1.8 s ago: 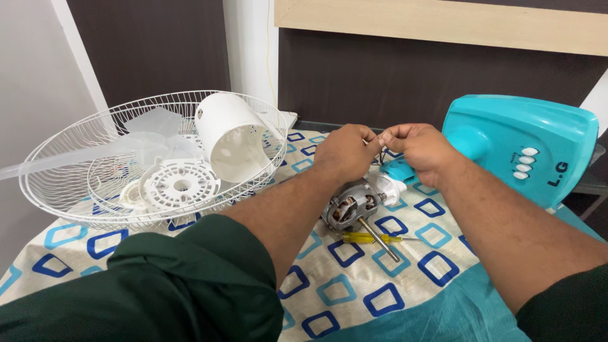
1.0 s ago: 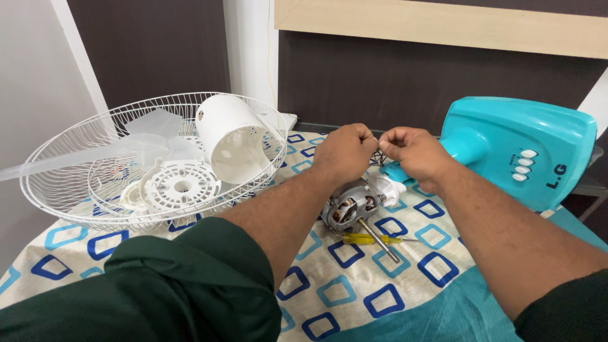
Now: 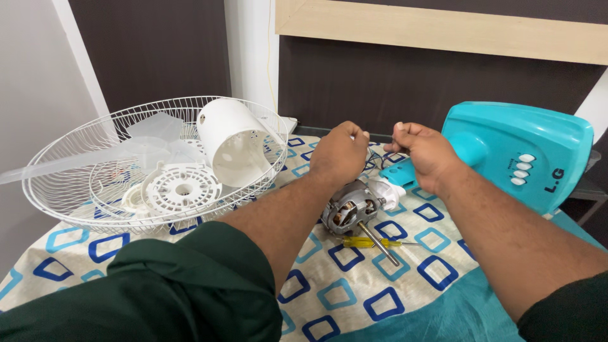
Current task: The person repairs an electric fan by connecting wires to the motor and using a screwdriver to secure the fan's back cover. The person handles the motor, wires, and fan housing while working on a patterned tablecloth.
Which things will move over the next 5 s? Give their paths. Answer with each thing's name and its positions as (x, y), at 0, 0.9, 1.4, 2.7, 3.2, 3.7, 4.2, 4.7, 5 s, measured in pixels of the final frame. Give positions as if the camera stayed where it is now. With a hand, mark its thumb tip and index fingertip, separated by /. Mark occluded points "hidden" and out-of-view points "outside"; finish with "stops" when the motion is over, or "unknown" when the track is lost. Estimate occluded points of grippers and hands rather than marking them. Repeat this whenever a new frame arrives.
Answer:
left hand: (368, 133)/(362, 140) (372, 149)/(369, 159) (372, 147)/(368, 156) (370, 139)/(364, 147) (378, 143)/(371, 149) (376, 160)/(371, 159) (377, 157)/(373, 158) (370, 150)/(367, 155) (367, 150)/(362, 152)
right hand: (396, 125)/(395, 139) (390, 148)/(388, 143) (384, 160)/(376, 150) (389, 144)/(385, 148) (393, 139)/(385, 131) (392, 135)/(385, 135) (393, 135)/(395, 134) (385, 156)/(391, 151) (380, 167)/(377, 161)

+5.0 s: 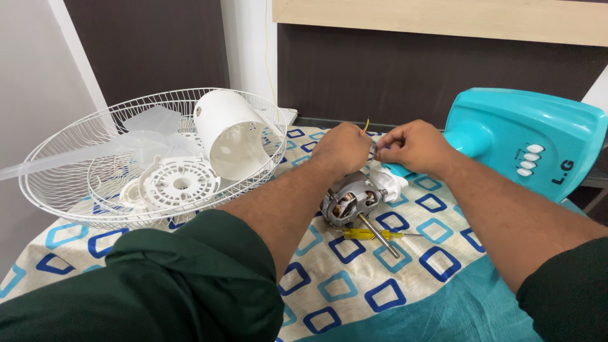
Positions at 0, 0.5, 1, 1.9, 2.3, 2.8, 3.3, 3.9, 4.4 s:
thin coloured motor wires: (372, 146) (374, 144) (375, 142) (370, 144) (377, 143) (375, 141) (377, 147) (358, 168) (358, 168)
left hand: (367, 141)/(362, 144) (376, 139)/(370, 142) (372, 136)/(367, 144) (365, 127)/(366, 130) (372, 143)/(361, 148) (375, 138)/(371, 142) (374, 137)/(368, 139) (339, 101)/(341, 106) (368, 191)/(308, 156)
right hand: (380, 159)/(377, 152) (379, 153)/(376, 147) (383, 143)/(382, 147) (391, 127)/(388, 132) (395, 128)/(389, 129) (382, 139)/(379, 143) (396, 130)/(394, 135) (420, 99)/(419, 115) (409, 174)/(407, 183)

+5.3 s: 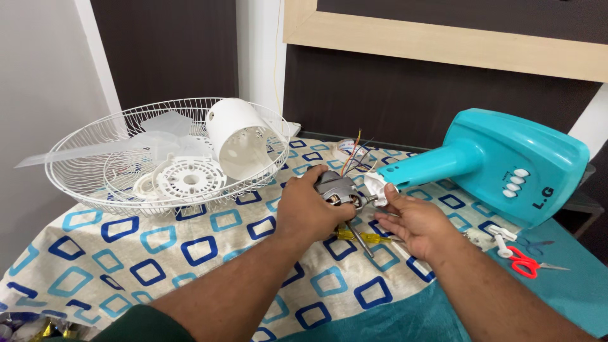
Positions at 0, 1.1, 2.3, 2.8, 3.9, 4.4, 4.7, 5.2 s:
grey metal fan motor: (337, 192) (317, 188) (314, 191) (314, 191) (319, 198) (324, 201) (327, 202) (328, 207)
left hand: (351, 213)/(324, 172) (322, 204)/(312, 161) (314, 203)/(309, 163) (314, 203)/(309, 161) (313, 205)/(301, 174) (325, 208)/(311, 190) (306, 191)/(305, 189) (309, 176)/(287, 173)
right hand: (388, 187)/(383, 198) (394, 196)/(390, 199) (378, 193)/(384, 188) (391, 190)/(395, 187) (357, 231)/(371, 221) (329, 234)/(354, 214) (322, 221)/(359, 208) (320, 236)/(358, 212)

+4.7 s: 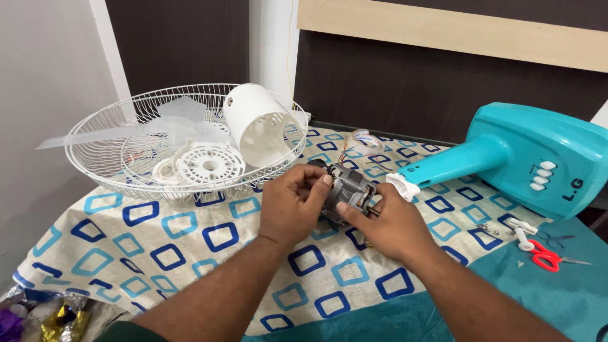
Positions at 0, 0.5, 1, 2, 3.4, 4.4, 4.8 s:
grey metal fan motor: (346, 191) (346, 197) (348, 200) (363, 198) (347, 187) (342, 183) (345, 181)
yellow-handled screwdriver: hidden hidden hidden hidden hidden (438, 192) (409, 210)
left hand: (328, 179)/(326, 177) (330, 164)/(307, 161) (337, 190)/(334, 184) (361, 233)/(337, 158) (341, 183)/(319, 173) (336, 185)/(297, 166) (375, 223)/(318, 173)
right hand: (341, 210)/(377, 199) (339, 225)/(377, 202) (339, 237)/(377, 195) (359, 232)/(403, 190) (353, 213)/(378, 195) (431, 204)/(430, 205) (391, 223)/(411, 189)

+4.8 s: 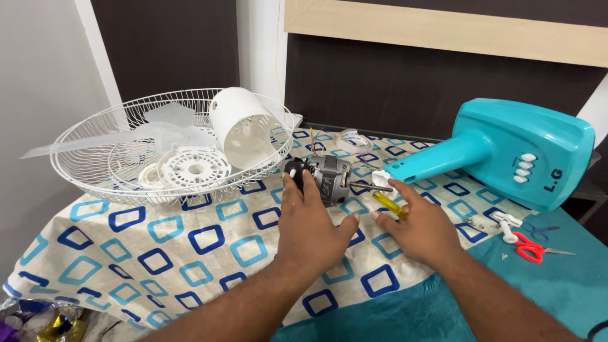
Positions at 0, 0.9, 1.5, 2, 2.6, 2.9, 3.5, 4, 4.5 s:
grey metal fan motor: (325, 180) (322, 173) (322, 168) (319, 150) (313, 134) (313, 136) (306, 138) stops
yellow-handled screwdriver: (390, 205) (410, 205) (419, 199) (417, 196) (418, 197) (419, 197) (434, 196) (464, 189) (457, 182)
teal fan base with neck: (503, 152) (503, 152) (503, 152) (503, 152) (503, 152) (503, 152) (499, 148) (500, 148) (466, 154)
left hand: (356, 219)/(299, 172) (352, 192)/(346, 200) (327, 175)/(343, 187) (320, 161)/(328, 167) (319, 143)/(322, 142) (324, 146)/(325, 154) (405, 201)/(381, 177) (415, 218)/(380, 178) (371, 243)/(336, 199)
right hand: (374, 219)/(393, 185) (396, 210)/(403, 202) (400, 203)/(398, 200) (398, 200)/(398, 200) (400, 198)/(400, 199) (402, 199)/(400, 197) (412, 194)/(415, 199) (441, 181)/(436, 193) (460, 184)/(445, 188)

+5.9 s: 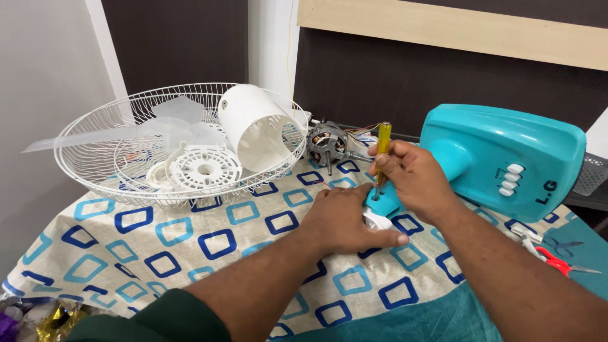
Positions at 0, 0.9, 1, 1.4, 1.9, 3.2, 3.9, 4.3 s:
left hand: (399, 239)/(367, 193) (384, 137)/(387, 128) (386, 139)/(382, 130) (398, 146)/(373, 140) (389, 146)/(376, 133) (384, 137)/(389, 121) (390, 151)/(380, 133) (392, 155)/(377, 145)
right hand: (377, 156)/(368, 155) (374, 163)/(365, 171) (373, 163)/(365, 170) (375, 179)/(371, 170) (374, 179)/(366, 166) (377, 167)/(362, 170) (376, 168)/(367, 170) (379, 169)/(371, 167)

